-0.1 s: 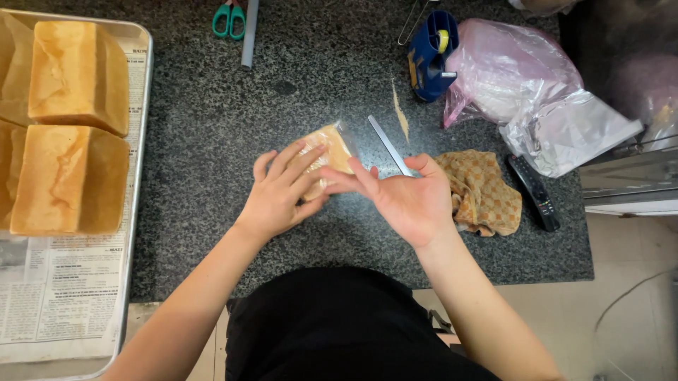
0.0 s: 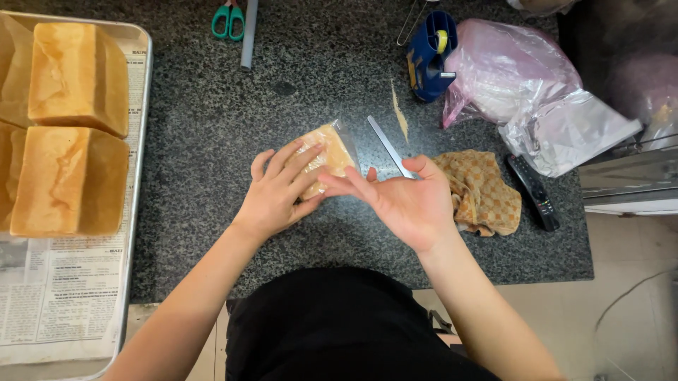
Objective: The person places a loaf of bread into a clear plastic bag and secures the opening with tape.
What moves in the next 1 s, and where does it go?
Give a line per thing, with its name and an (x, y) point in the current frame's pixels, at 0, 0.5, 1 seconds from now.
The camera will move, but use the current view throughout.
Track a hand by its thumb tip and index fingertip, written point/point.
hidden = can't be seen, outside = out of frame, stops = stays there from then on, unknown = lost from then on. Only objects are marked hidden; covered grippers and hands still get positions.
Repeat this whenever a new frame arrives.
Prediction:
bread loaf in clear plastic bag: (319, 162) (322, 162) (343, 183)
left hand: (323, 196)/(323, 172) (325, 203)/(273, 136) (345, 187)/(317, 155)
right hand: (407, 160)/(342, 154) (392, 188)/(396, 173) (372, 174)/(368, 164)

